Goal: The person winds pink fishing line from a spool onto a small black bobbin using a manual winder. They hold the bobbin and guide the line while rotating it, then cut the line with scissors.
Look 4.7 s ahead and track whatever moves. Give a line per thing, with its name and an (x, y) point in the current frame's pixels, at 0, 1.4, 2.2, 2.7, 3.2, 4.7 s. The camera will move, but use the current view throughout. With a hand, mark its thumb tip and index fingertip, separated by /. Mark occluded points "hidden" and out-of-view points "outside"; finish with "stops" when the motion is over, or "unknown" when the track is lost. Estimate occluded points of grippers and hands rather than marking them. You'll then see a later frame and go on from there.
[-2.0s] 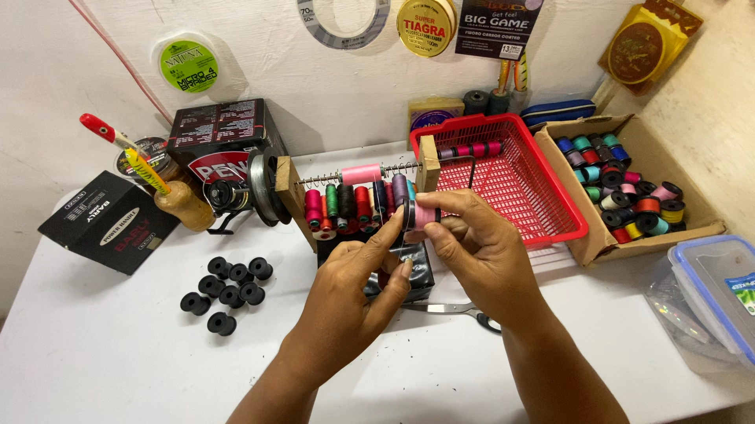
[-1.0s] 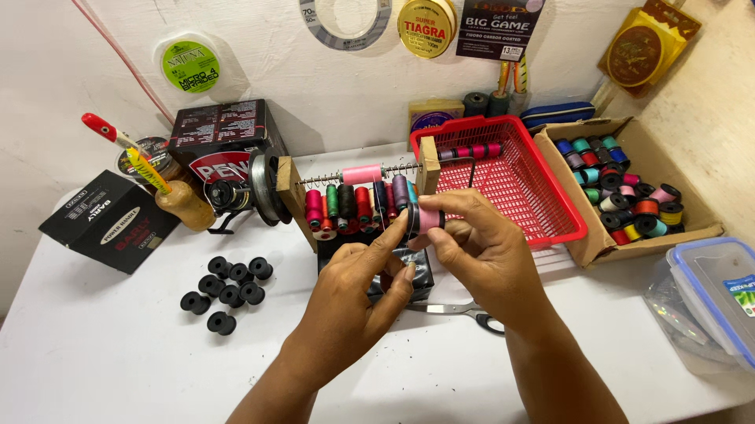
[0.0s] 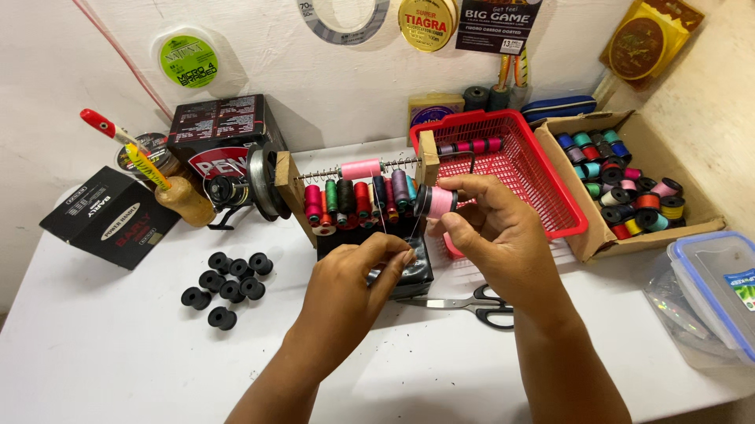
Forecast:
small black bobbin with pink line: (438, 203) (433, 252) (431, 278) (438, 250) (436, 237) (424, 237)
left hand: (409, 259)/(409, 255) (405, 304)/(405, 306) (395, 235)/(399, 233) (404, 298)/(404, 294) (409, 266)/(412, 264) (397, 276)/(401, 266)
right hand: (445, 219)/(440, 187) (441, 268)/(435, 243) (441, 294)/(430, 264) (443, 267)/(441, 240) (448, 257)/(442, 221) (432, 259)/(428, 227)

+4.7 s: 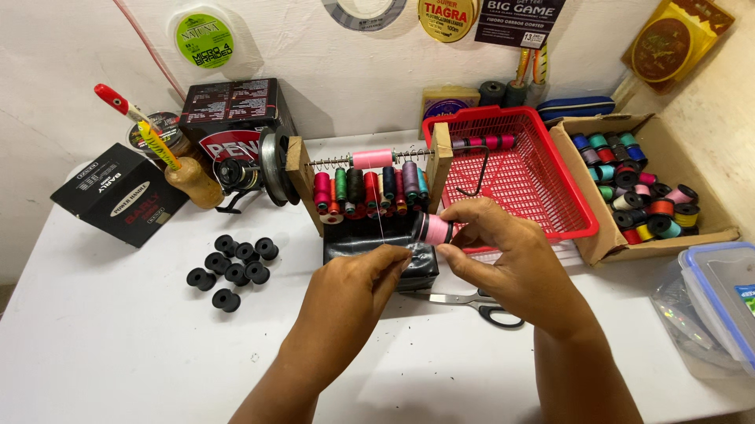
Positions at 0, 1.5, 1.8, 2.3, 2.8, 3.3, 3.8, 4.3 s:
small black bobbin with pink line: (434, 230) (445, 228) (430, 251) (432, 242) (447, 219) (443, 240) (417, 285) (432, 228)
left hand: (404, 267)/(409, 258) (403, 269)/(408, 260) (400, 263)/(407, 252) (385, 268)/(389, 256) (400, 277)/(403, 269) (403, 266)/(408, 256) (381, 251)/(388, 242) (392, 278)/(398, 270)
right hand: (442, 252)/(439, 220) (452, 252)/(454, 218) (441, 276)/(438, 243) (439, 265)/(433, 245) (451, 246)/(458, 212) (453, 266)/(451, 233) (437, 304)/(427, 281) (437, 254)/(439, 221)

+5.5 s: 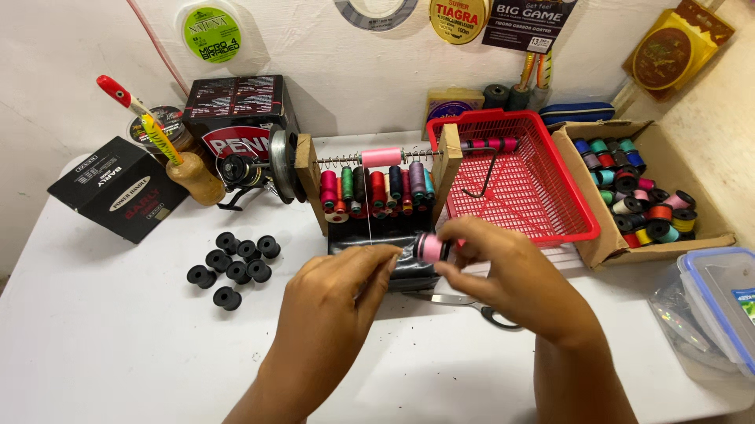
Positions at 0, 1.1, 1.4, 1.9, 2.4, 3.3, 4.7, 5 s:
small black bobbin with pink line: (431, 247) (443, 246) (424, 293) (448, 223) (450, 231) (439, 236) (435, 244) (448, 217)
left hand: (392, 268)/(398, 257) (407, 265)/(412, 253) (394, 251)/(400, 242) (405, 274)/(408, 264) (411, 261)/(415, 252) (398, 273)/(404, 265) (396, 270)/(402, 262) (398, 281)/(404, 269)
right hand: (441, 272)/(437, 251) (456, 270)/(454, 241) (441, 310)/(434, 291) (451, 249)/(457, 216) (463, 253)/(460, 223) (443, 260)/(446, 239) (437, 267)/(440, 251) (452, 242)/(458, 212)

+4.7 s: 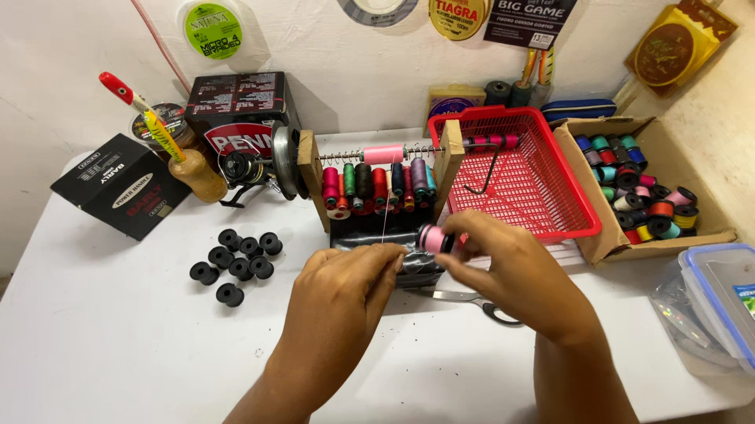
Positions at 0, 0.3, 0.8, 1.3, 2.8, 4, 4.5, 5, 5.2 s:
small black bobbin with pink line: (435, 239) (449, 213) (482, 196) (458, 237) (452, 208) (440, 235) (450, 216) (442, 245) (435, 287)
left hand: (398, 266)/(403, 257) (400, 276)/(405, 264) (379, 263)/(377, 263) (379, 255)/(379, 260) (393, 269)/(397, 257) (395, 271)/(399, 257) (403, 270)/(406, 262) (403, 271)/(408, 260) (402, 270)/(406, 256)
right hand: (438, 262)/(440, 247) (453, 237)/(459, 207) (485, 219)/(500, 191) (476, 258)/(471, 224) (457, 233)/(468, 204) (447, 258)/(447, 241) (455, 242)/(462, 210) (460, 268)/(458, 240) (459, 306)/(447, 275)

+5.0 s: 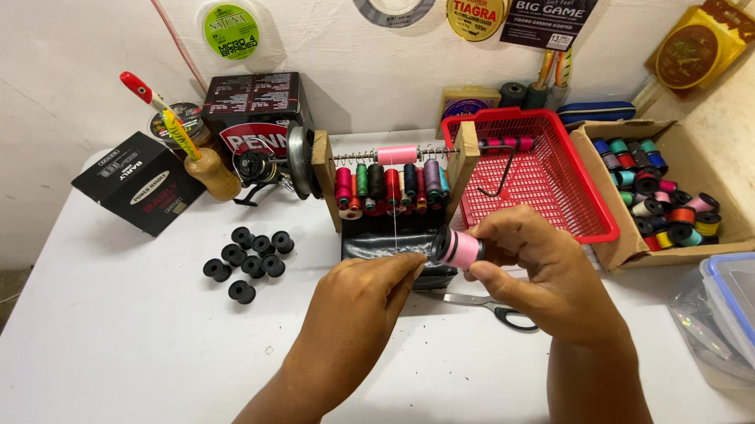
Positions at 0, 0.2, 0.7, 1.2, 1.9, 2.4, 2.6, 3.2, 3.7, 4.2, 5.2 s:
small black bobbin with pink line: (458, 247) (450, 289) (448, 238) (461, 233) (435, 261) (447, 243) (447, 241) (443, 248) (443, 249) (451, 242) (448, 233)
left hand: (417, 272)/(423, 261) (417, 271)/(420, 257) (406, 279)/(415, 263) (412, 271)/(416, 260) (410, 268)/(417, 258) (422, 264)/(420, 240) (424, 268)/(429, 242) (420, 274)/(428, 244) (419, 276)/(428, 242) (424, 279)/(435, 235) (429, 257)/(431, 236)
right hand: (475, 271)/(473, 242) (474, 309)/(462, 277) (455, 264)/(460, 239) (475, 258)/(478, 227) (445, 285)/(444, 265) (457, 267)/(459, 239) (455, 260)/(440, 227) (446, 266)/(437, 240) (454, 261)/(434, 235) (437, 257)/(438, 226) (453, 249)/(447, 218)

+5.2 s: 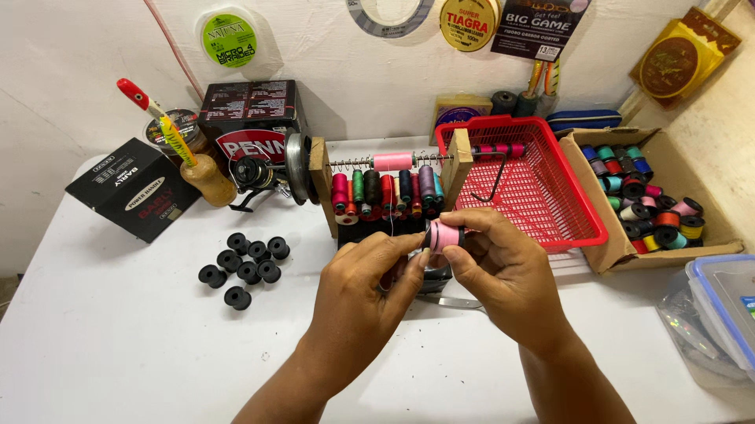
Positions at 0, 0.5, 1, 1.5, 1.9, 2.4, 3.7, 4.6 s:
small black bobbin with pink line: (444, 237) (443, 238) (439, 234) (446, 233) (442, 235) (454, 231) (449, 227) (474, 216)
left hand: (425, 260)/(427, 240) (423, 259)/(426, 246) (420, 258)/(425, 239) (423, 264)/(429, 236) (423, 260)/(427, 233) (429, 269)/(439, 230) (426, 269)/(438, 223) (410, 256)/(408, 267)
right hand: (448, 252)/(442, 223) (450, 250)/(441, 223) (451, 246)/(436, 221) (444, 247)/(441, 217) (451, 240)/(441, 219) (448, 243)/(444, 216) (464, 238)/(449, 206) (468, 228)/(474, 202)

